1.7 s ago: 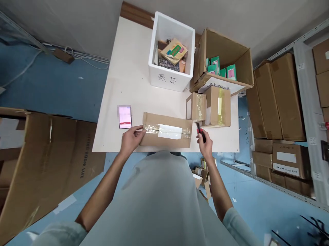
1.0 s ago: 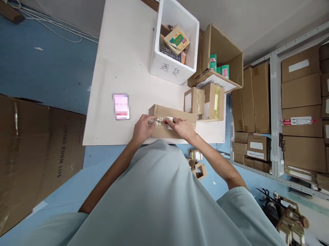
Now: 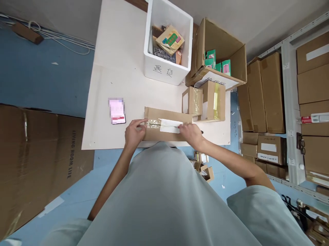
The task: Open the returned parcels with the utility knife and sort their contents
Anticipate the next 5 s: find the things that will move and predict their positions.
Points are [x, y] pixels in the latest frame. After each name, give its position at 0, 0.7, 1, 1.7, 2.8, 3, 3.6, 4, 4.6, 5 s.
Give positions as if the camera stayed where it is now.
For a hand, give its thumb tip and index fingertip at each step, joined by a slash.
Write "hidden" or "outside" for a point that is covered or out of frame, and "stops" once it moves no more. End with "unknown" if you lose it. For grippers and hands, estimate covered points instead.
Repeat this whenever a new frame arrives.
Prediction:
long taped cardboard parcel: [168, 125] [167, 126] [163, 125] [180, 128] [184, 127] stops
red and black utility knife: [181, 127] [192, 131] [188, 130] [205, 130] [173, 139] [172, 139] [170, 143] [179, 143] [201, 137] [202, 136]
left hand: [144, 126]/[147, 121] [149, 124]/[148, 120] [144, 124]/[142, 119] [164, 133]/[163, 131] [175, 120]/[174, 114] [174, 120]/[174, 114] [173, 120]/[174, 115] [174, 118]/[171, 113] [193, 126]/[195, 121] [197, 131]/[197, 130]
right hand: [187, 129]/[184, 130] [193, 132]/[190, 131] [189, 131]/[185, 131] [206, 130]/[201, 126] [173, 143]/[174, 132] [172, 143]/[173, 131] [175, 155]/[174, 139] [183, 149]/[181, 137] [202, 140]/[199, 137] [204, 139]/[202, 131]

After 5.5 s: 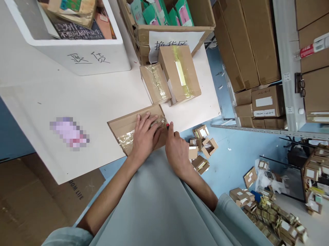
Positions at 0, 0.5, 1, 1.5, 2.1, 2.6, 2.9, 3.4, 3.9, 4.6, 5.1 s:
long taped cardboard parcel: [139, 131] [139, 130] [140, 129] [143, 131] [113, 141] [123, 137] [142, 129] [138, 132] [135, 134] [139, 131] [142, 131]
red and black utility knife: [168, 127] [171, 133] [168, 128] [175, 144] [167, 127] [165, 130] [176, 124] [131, 138] [121, 139] [162, 122] [175, 118]
left hand: [161, 128]/[165, 124] [160, 127]/[164, 127] [161, 130]/[166, 130] [161, 129]/[165, 128] [106, 148]/[95, 133] [84, 158]/[80, 143] [117, 143]/[110, 132] [115, 145]/[115, 135] [114, 145]/[115, 134] [116, 144]/[114, 134] [120, 142]/[112, 134]
right hand: [171, 138]/[171, 123] [175, 145]/[175, 131] [170, 140]/[173, 125] [177, 157]/[180, 144] [163, 125]/[164, 122] [161, 127]/[163, 124] [173, 124]/[175, 119] [136, 140]/[132, 134] [130, 139]/[122, 136] [167, 124]/[162, 122] [182, 118]/[175, 117]

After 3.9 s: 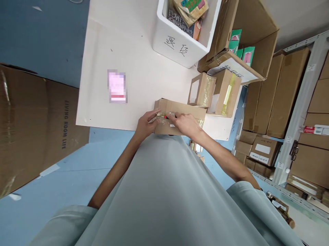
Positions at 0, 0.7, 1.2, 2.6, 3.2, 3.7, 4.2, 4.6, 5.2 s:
long taped cardboard parcel: [179, 119] [180, 119] [179, 120] [187, 120] stops
red and black utility knife: [167, 117] [199, 121] [205, 124] [206, 125] [186, 132] [176, 129] [172, 126] [169, 132] [169, 130]
right hand: [175, 120]/[167, 115] [204, 125]/[197, 121] [211, 127]/[204, 123] [208, 126]/[203, 121] [185, 136]/[186, 123] [175, 134]/[178, 120] [172, 134]/[174, 119] [171, 144]/[171, 127] [173, 147]/[171, 127]

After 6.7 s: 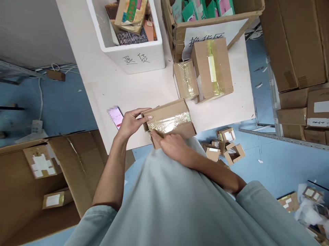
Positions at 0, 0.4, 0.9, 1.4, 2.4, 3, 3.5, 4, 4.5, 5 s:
long taped cardboard parcel: [170, 122] [170, 122] [169, 123] [166, 120] [169, 123] [152, 127] [153, 127] [148, 130] [159, 121] [157, 121]
red and black utility knife: [153, 136] [158, 136] [157, 134] [199, 124] [198, 130] [186, 144] [197, 117] [197, 121] stops
left hand: [155, 116]/[152, 109] [156, 116]/[152, 110] [154, 115]/[152, 109] [186, 119]/[194, 116] [187, 123]/[194, 121] [160, 130]/[164, 121] [147, 134]/[149, 125] [125, 141]/[126, 133] [133, 128]/[136, 124] [149, 138]/[152, 130]
right hand: [165, 142]/[153, 130] [167, 148]/[159, 132] [169, 145]/[157, 131] [200, 130]/[201, 117] [201, 143]/[201, 127] [188, 148]/[183, 136] [198, 120]/[197, 116] [178, 119]/[177, 121] [186, 118]/[187, 116] [173, 112]/[167, 104]

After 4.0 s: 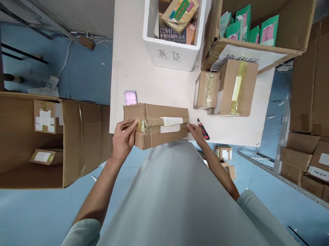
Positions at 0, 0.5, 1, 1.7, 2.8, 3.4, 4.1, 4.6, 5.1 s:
long taped cardboard parcel: [157, 125] [168, 120] [165, 120] [171, 115] [170, 119] [152, 115] [140, 115] stops
red and black utility knife: [203, 130] [203, 130] [203, 130] [203, 130] [203, 129] [183, 126] [140, 115] [135, 114] [135, 117]
left hand: [135, 128]/[138, 121] [144, 118]/[147, 115] [155, 132]/[160, 126] [153, 132]/[155, 129] [155, 134]/[152, 113] [145, 137]/[153, 116] [143, 134]/[153, 116] stops
right hand: [187, 124]/[185, 125] [196, 126]/[197, 124] [186, 116]/[183, 106] [187, 97]/[193, 94] [202, 134]/[204, 132] [179, 132]/[187, 129] [144, 112]/[147, 113] [127, 113]/[142, 109] [135, 116]/[141, 116]

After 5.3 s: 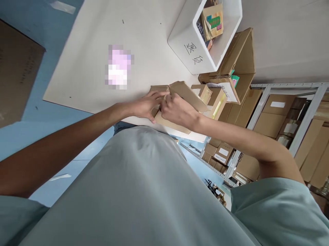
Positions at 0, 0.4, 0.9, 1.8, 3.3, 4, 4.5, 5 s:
long taped cardboard parcel: [176, 109] [181, 112] [188, 117] [172, 114] [189, 121] [189, 121] [189, 121] [180, 98]
red and black utility knife: [161, 108] [187, 127] [193, 130] [192, 131] hidden hidden hidden hidden
white book in plastic wrap: [176, 114] [176, 114] [176, 114] [177, 119] [216, 132] [189, 131] stops
left hand: [162, 123]/[168, 103] [160, 128]/[163, 113] [178, 134]/[170, 132] [172, 127]/[174, 118] [228, 134]/[217, 125] [195, 134]/[191, 127] [188, 118]/[179, 106] [152, 92]/[147, 80]
right hand: [160, 111]/[167, 115] [200, 134]/[191, 127] [192, 133]/[193, 130] [175, 136]/[180, 124] unknown

